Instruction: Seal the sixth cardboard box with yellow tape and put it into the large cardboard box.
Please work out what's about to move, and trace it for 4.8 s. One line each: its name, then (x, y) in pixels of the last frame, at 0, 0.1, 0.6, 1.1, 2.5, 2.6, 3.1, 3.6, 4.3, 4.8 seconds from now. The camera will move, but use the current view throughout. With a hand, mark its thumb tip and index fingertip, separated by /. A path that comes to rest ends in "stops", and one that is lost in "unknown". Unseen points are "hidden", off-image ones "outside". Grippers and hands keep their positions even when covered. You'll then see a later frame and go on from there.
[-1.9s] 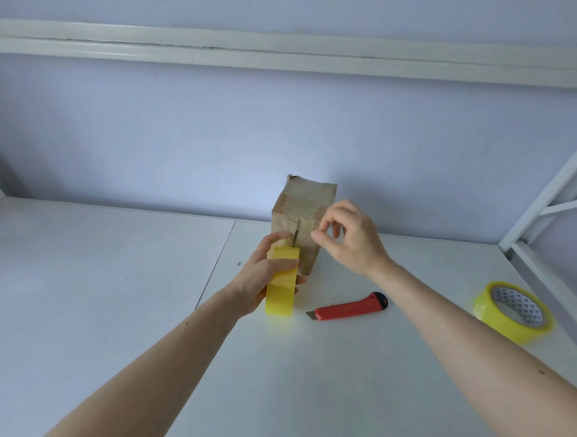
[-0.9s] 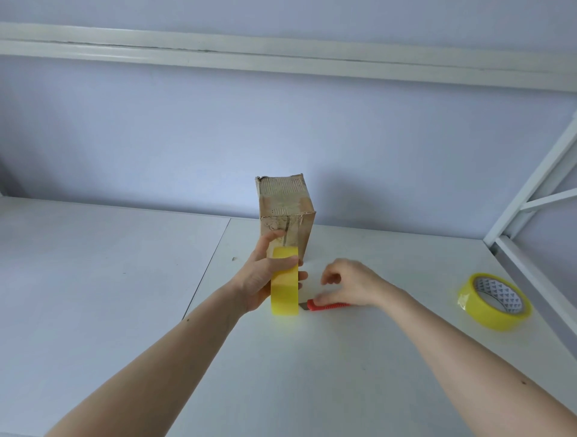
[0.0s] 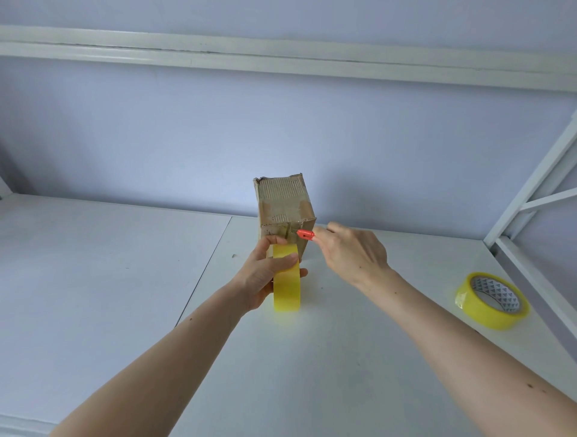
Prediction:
yellow tape roll: (287, 278) (286, 279) (285, 275) (267, 269) (251, 291) (253, 291) (282, 293) (299, 293) (344, 264) (345, 271)
red utility knife: (312, 237) (317, 250) (344, 294) (344, 294) (344, 294) (344, 294) (345, 265) (320, 241) (369, 262) (385, 275)
left hand: (300, 261)/(290, 246) (300, 262)/(290, 247) (298, 257)/(287, 244) (286, 256)/(280, 244) (277, 275)/(274, 259) (280, 276)/(277, 260) (303, 278)/(301, 260) (322, 282)/(319, 263) (337, 293)/(314, 245) (253, 175)/(254, 181)
right hand: (324, 238)/(324, 238) (330, 243)/(328, 246) (310, 228)/(315, 214) (269, 214)/(267, 192) (287, 186)/(292, 176) (319, 203)/(323, 209) (353, 266)/(349, 277) (310, 237)/(333, 261) (339, 260)/(362, 245) (372, 276)/(354, 256)

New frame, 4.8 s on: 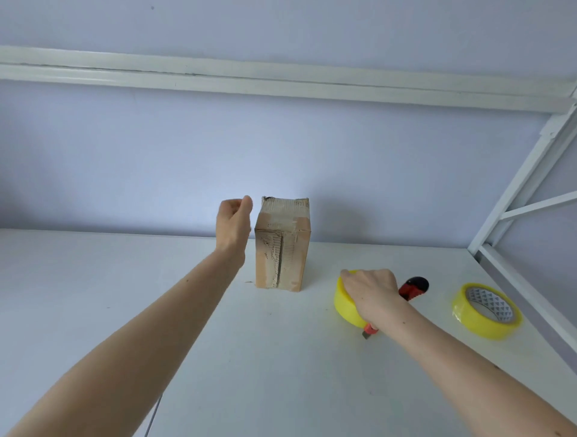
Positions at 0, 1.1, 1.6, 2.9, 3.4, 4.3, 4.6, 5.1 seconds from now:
small cardboard box: (282, 241) (280, 289) (278, 288) (289, 326) (286, 323) (281, 314) (293, 286) (281, 297)
yellow tape roll: (354, 299) (367, 300) stops
red utility knife: (398, 303) (411, 323) stops
left hand: (247, 199)/(248, 206) (251, 235)/(265, 241) (246, 235)/(261, 239) (247, 257)/(258, 266) (244, 259)/(256, 269) (243, 260)/(255, 268) (239, 227)/(262, 238) (249, 237)/(259, 248)
right hand: (375, 297)/(353, 277) (269, 220)/(283, 237) (270, 233)/(279, 225) (260, 245)/(285, 256) (263, 264)/(286, 245) (271, 302)/(282, 285) (275, 218)/(317, 245) (256, 227)/(276, 246)

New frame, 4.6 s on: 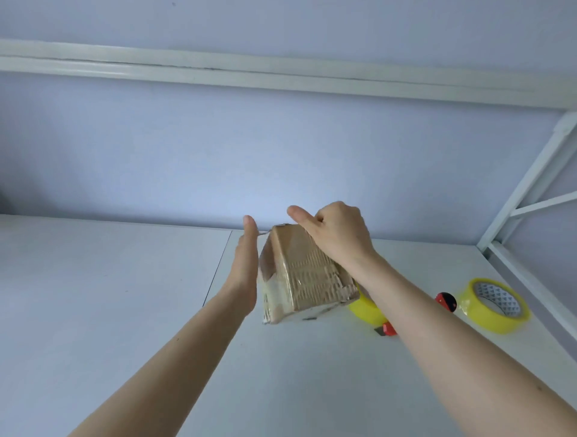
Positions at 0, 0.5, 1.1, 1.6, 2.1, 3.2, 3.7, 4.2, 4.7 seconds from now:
small cardboard box: (305, 272) (291, 284) (289, 287) (293, 285) (296, 313) (293, 315) (293, 315) (294, 307) (298, 279)
left hand: (253, 216)/(274, 228) (261, 226)/(271, 237) (257, 229)/(267, 241) (250, 219)/(271, 233) (252, 239)/(272, 255) (252, 250)/(263, 264) (251, 249)/(264, 263) (265, 250)/(262, 245) (272, 223)/(289, 243)
right hand: (289, 207)/(328, 234) (268, 217)/(287, 236) (275, 233)/(290, 219) (286, 245)/(290, 237) (270, 231)/(287, 239) (276, 271)/(288, 246) (279, 282)/(293, 257) (302, 261)/(311, 294) (277, 217)/(304, 228)

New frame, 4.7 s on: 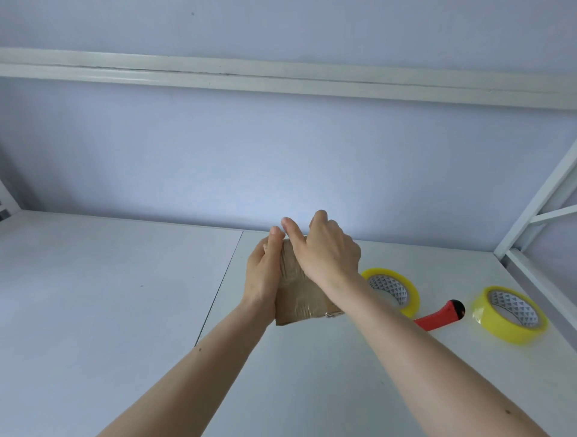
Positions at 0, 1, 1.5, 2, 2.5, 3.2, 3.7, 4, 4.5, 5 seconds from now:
small cardboard box: (305, 280) (310, 263) (288, 281) (281, 283) (253, 279) outside hidden hidden outside outside
left hand: (281, 224)/(297, 244) (284, 217)/(293, 243) (268, 266)/(261, 245) (264, 262)/(265, 260) (230, 263)/(235, 256) outside unknown
right hand: (286, 219)/(312, 230) (306, 243)/(343, 214) (310, 248)/(312, 256) (295, 252)/(285, 269) (269, 249)/(254, 263) outside unknown

